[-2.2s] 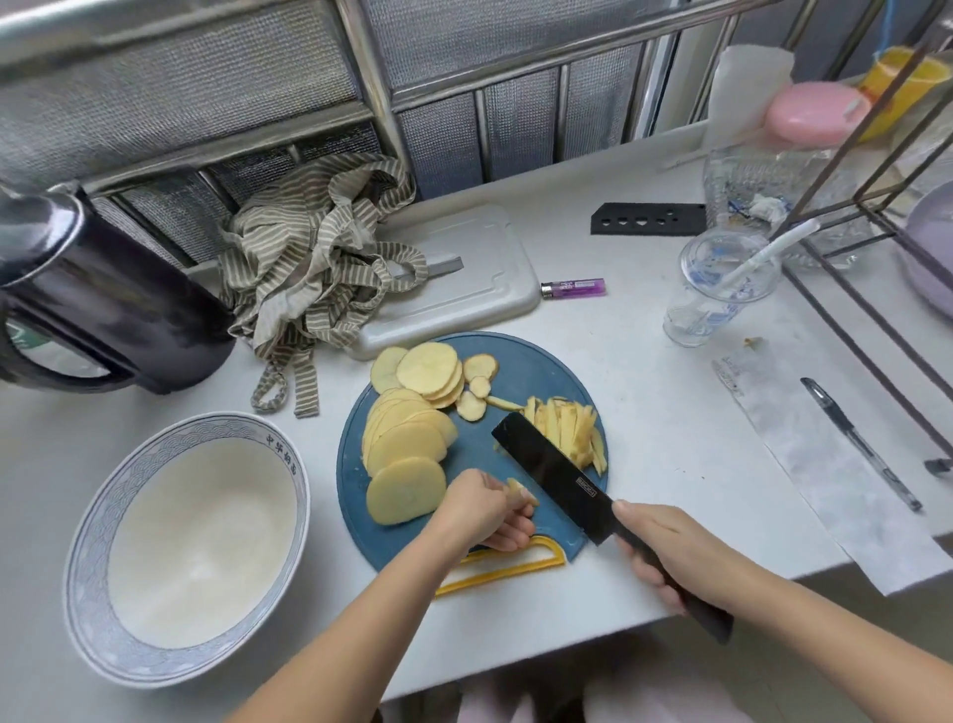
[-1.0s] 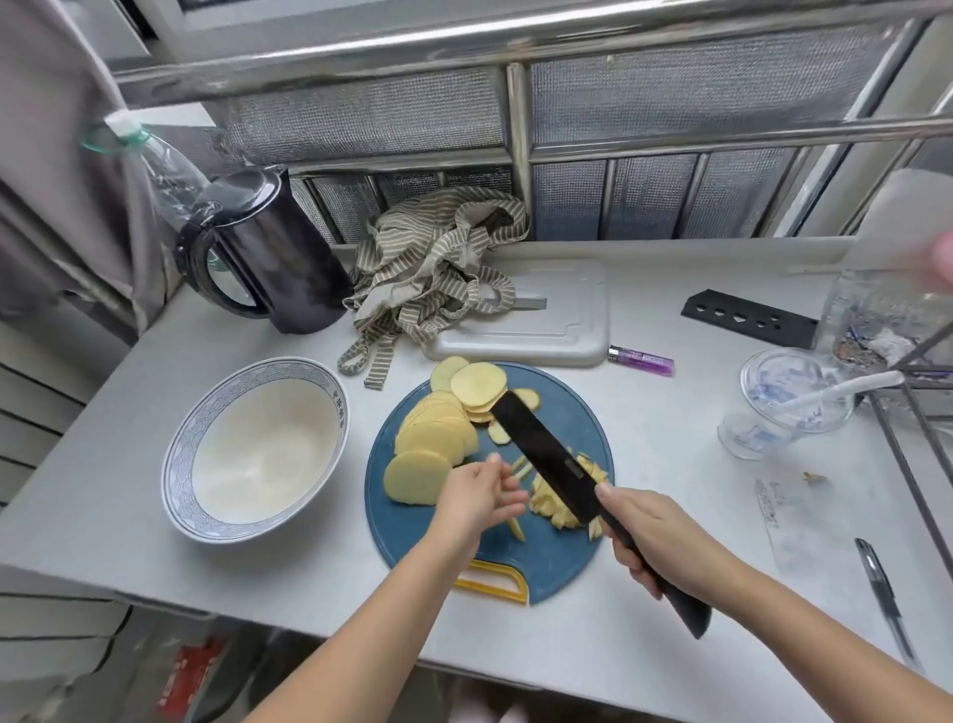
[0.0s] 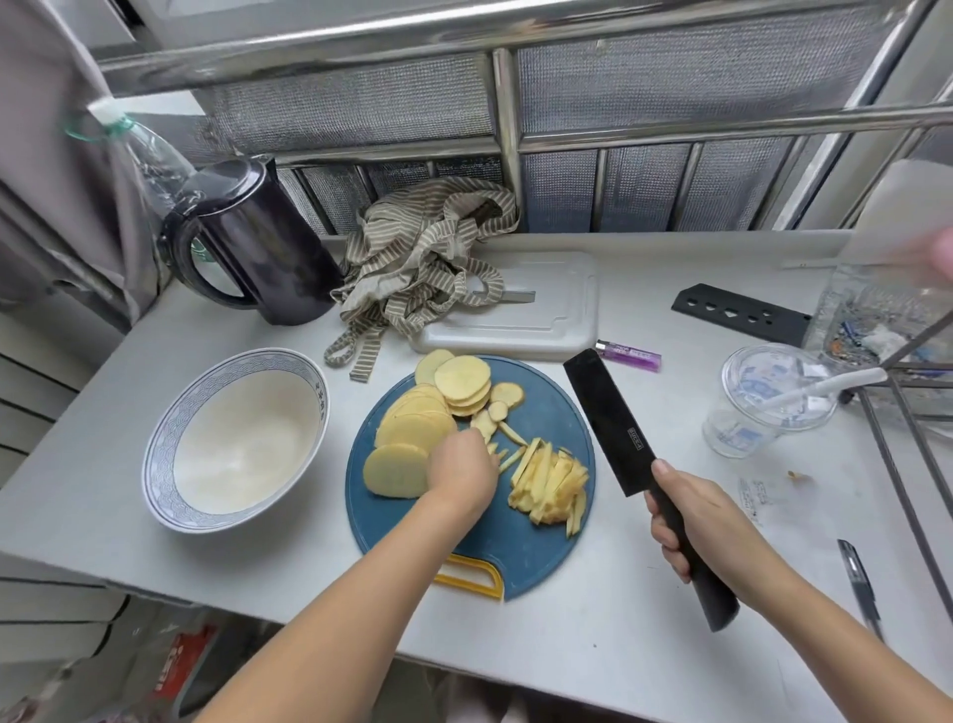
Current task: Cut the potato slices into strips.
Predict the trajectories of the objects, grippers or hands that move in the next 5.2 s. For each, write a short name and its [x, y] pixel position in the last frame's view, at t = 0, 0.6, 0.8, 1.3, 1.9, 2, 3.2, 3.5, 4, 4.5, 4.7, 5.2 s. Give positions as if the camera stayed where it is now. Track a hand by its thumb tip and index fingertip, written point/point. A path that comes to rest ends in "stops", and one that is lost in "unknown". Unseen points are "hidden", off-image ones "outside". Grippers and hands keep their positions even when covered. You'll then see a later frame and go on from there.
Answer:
black kitchen knife: [643, 474] [650, 477] [650, 501] [609, 530] [608, 535] [607, 537] [588, 539] [565, 536] [551, 532] [598, 503] [612, 490] [612, 491]
bunch of potato strips: [548, 484] [548, 484] [548, 484] [548, 484] [548, 485] [548, 485] [542, 479] [542, 479] [526, 473] [534, 475] stops
left hand: [492, 447]/[478, 453] [513, 426]/[519, 423] [515, 420]/[519, 419] [483, 439]/[486, 452] [573, 456]/[569, 444] [568, 450]/[565, 440] [525, 407]/[509, 396] [490, 431]/[482, 448] [494, 437]/[497, 450] [564, 505]/[506, 426] [557, 503]/[516, 433] [557, 507]/[526, 430]
right hand: [648, 460]/[653, 512] [655, 460]/[654, 507] [655, 483]/[657, 531] [598, 534]/[602, 568] [600, 537]/[598, 574] [598, 539]/[597, 577] [575, 537]/[575, 567] [544, 535]/[549, 564] [530, 533]/[526, 556] [596, 513]/[602, 548] [615, 502]/[629, 534] [620, 499]/[642, 531]

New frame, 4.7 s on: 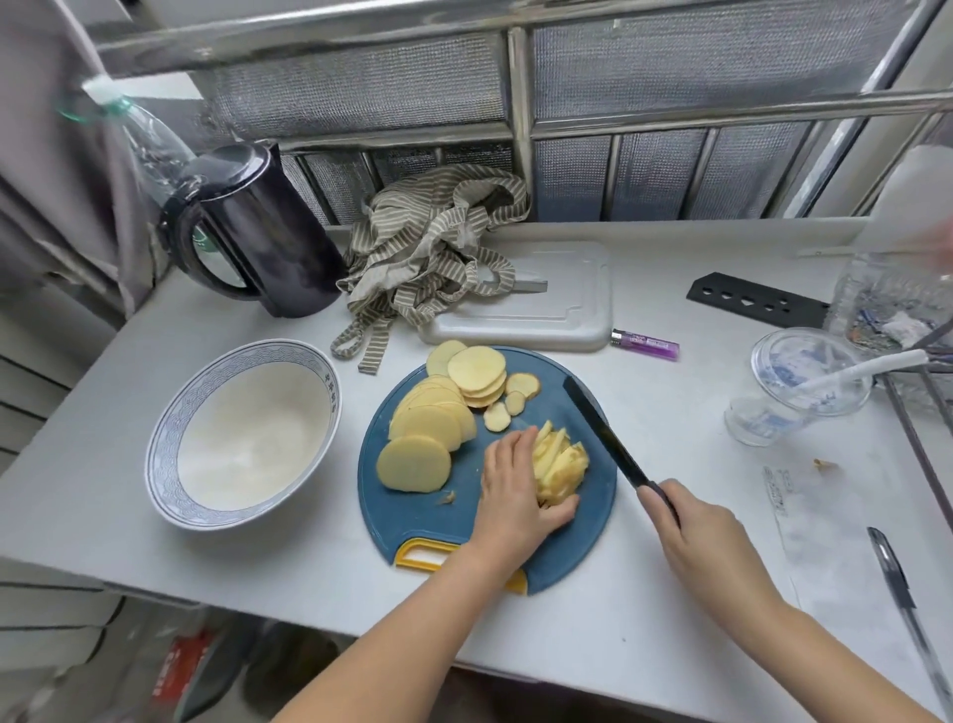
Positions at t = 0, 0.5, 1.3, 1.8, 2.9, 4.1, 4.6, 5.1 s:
black kitchen knife: [639, 480] [637, 481] [620, 500] [623, 498] [621, 496] [646, 470] [630, 497] [688, 502]
left hand: [581, 494]/[534, 424] [579, 499]/[544, 421] [579, 498]/[546, 432] [582, 495]/[549, 422] [582, 487]/[544, 435] [494, 413]/[474, 390] [602, 463]/[589, 466] [550, 440]/[543, 442]
right hand: [642, 491]/[657, 524] [647, 488]/[670, 521] [624, 509]/[659, 543] [627, 502]/[659, 538] [637, 513]/[647, 533] [656, 475]/[689, 509] [642, 503]/[676, 516] [693, 508]/[728, 542]

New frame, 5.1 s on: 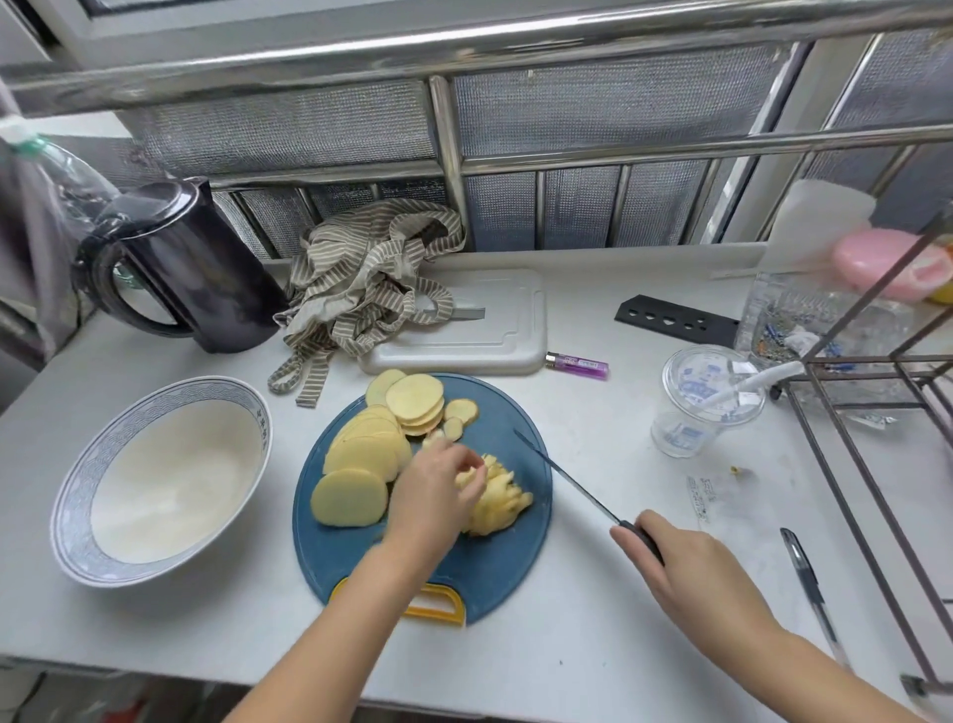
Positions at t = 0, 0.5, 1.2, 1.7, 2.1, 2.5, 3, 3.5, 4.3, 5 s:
black kitchen knife: [612, 517] [585, 529] [556, 525] [550, 515] [540, 506] [538, 507] [552, 496] [546, 516] [535, 509] [535, 510]
left hand: [483, 465]/[477, 468] [519, 514]/[473, 457] [513, 497]/[478, 466] [510, 499]/[479, 465] [510, 499]/[478, 464] [510, 499]/[478, 464] [510, 494]/[479, 460] [502, 492]/[476, 466] stops
right hand: [616, 523]/[650, 554] [590, 541]/[621, 576] [565, 536]/[590, 569] [560, 526]/[586, 557] [548, 516]/[573, 546] [539, 510]/[561, 539] [562, 494]/[582, 537] [556, 521]/[582, 561] [540, 515]/[565, 550] [535, 511]/[560, 542]

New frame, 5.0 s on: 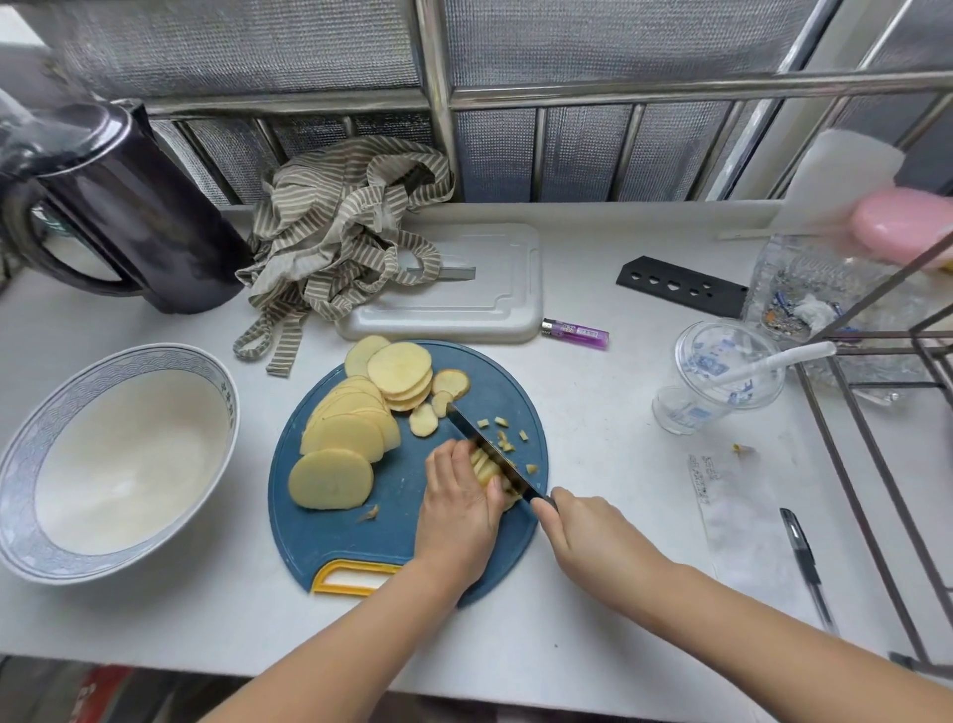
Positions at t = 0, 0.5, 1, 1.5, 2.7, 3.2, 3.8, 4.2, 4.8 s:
black kitchen knife: [532, 493] [530, 495] [543, 490] [576, 475] [546, 519] [546, 519] [533, 500] [524, 499] [536, 504]
bunch of potato strips: [493, 474] [491, 468] [488, 475] [475, 481] [488, 476] stops
left hand: [492, 475]/[469, 444] [494, 474]/[470, 445] [498, 473]/[472, 436] [465, 400]/[475, 374] [492, 471]/[465, 447] [488, 466]/[473, 456] stops
right hand: [532, 495]/[557, 527] [530, 497]/[555, 532] [549, 476]/[573, 523] [586, 464]/[610, 512] [555, 530]/[590, 572] [557, 525]/[583, 570] [543, 504]/[567, 549] [531, 500]/[553, 543] [548, 499]/[554, 547]

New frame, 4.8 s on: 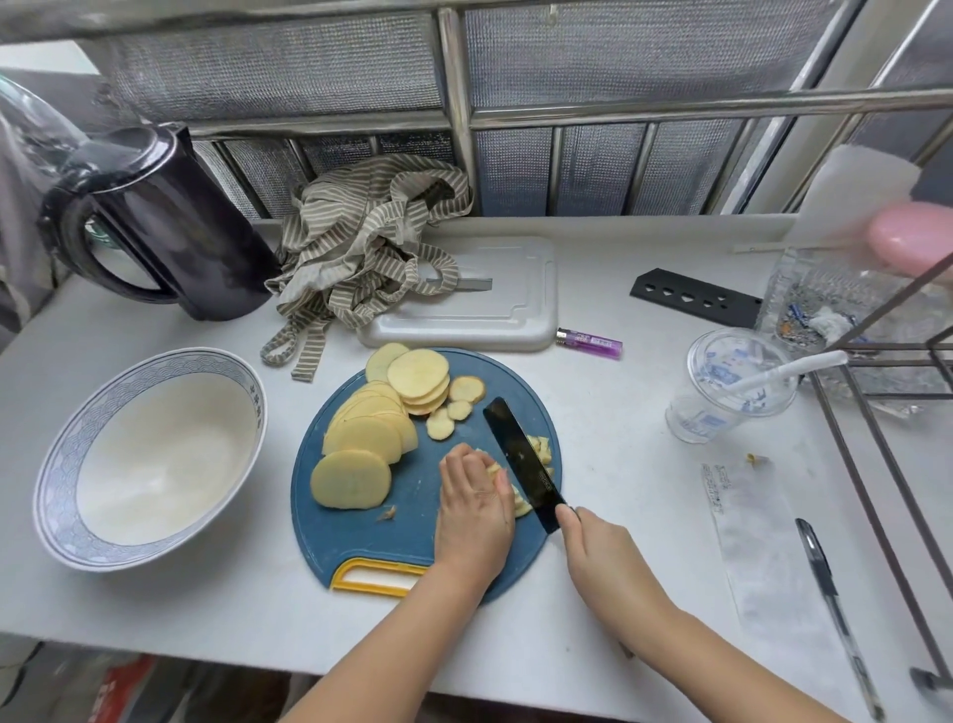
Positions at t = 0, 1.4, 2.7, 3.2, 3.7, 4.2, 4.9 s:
black kitchen knife: [549, 507] [551, 518] [546, 523] [541, 513] [530, 514] [544, 523] [530, 522]
bunch of potato strips: [506, 486] [495, 484] [497, 484] [496, 485] [497, 490] [494, 487] [486, 485]
left hand: [495, 470]/[485, 466] [511, 499]/[477, 457] [505, 486]/[479, 461] [506, 486]/[477, 458] [502, 491]/[478, 460] [504, 487]/[482, 461] [489, 493]/[465, 465]
right hand: [561, 502]/[567, 550] [559, 521]/[585, 557] [556, 528]/[574, 572] [548, 517]/[568, 560] [535, 515]/[552, 547] [554, 515]/[569, 573] [541, 529]/[554, 568]

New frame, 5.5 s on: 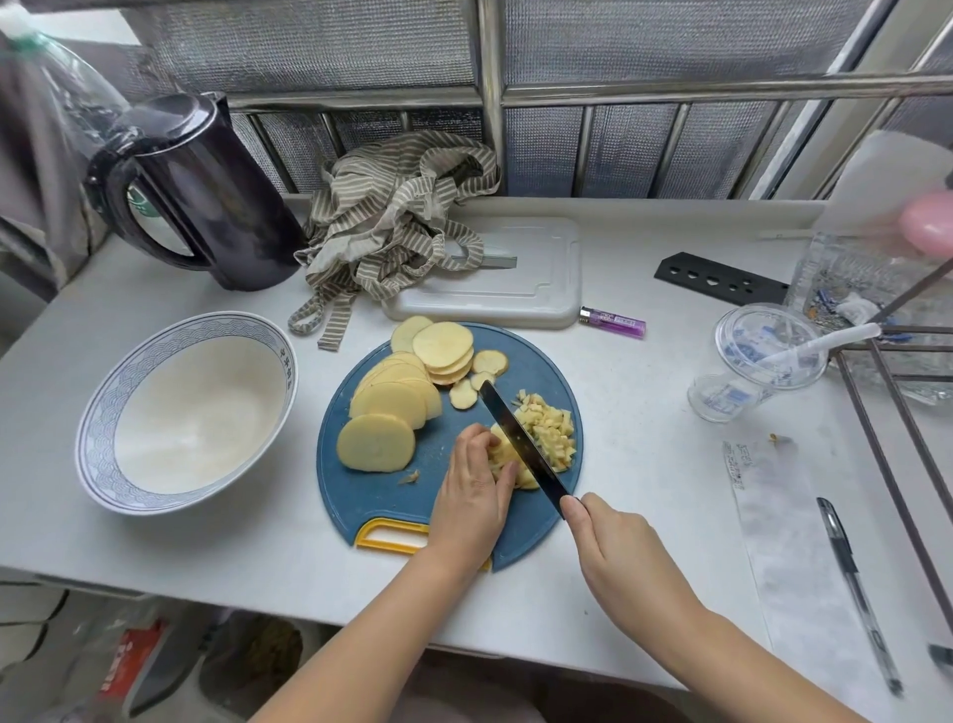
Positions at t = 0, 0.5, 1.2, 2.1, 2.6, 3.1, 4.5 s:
black kitchen knife: [555, 492] [553, 494] [552, 498] [545, 489] [553, 492] [556, 492] [536, 489]
left hand: [515, 462]/[495, 439] [511, 463]/[496, 453] [508, 455]/[498, 455] [506, 451]/[497, 455] [506, 452]/[493, 447] [495, 447]/[494, 443] [493, 451]/[490, 456]
right hand: [566, 495]/[577, 539] [558, 500]/[572, 539] [554, 506]/[567, 539] [548, 493]/[559, 527] [571, 476]/[576, 532] [565, 488]/[575, 538] [538, 485]/[551, 519]

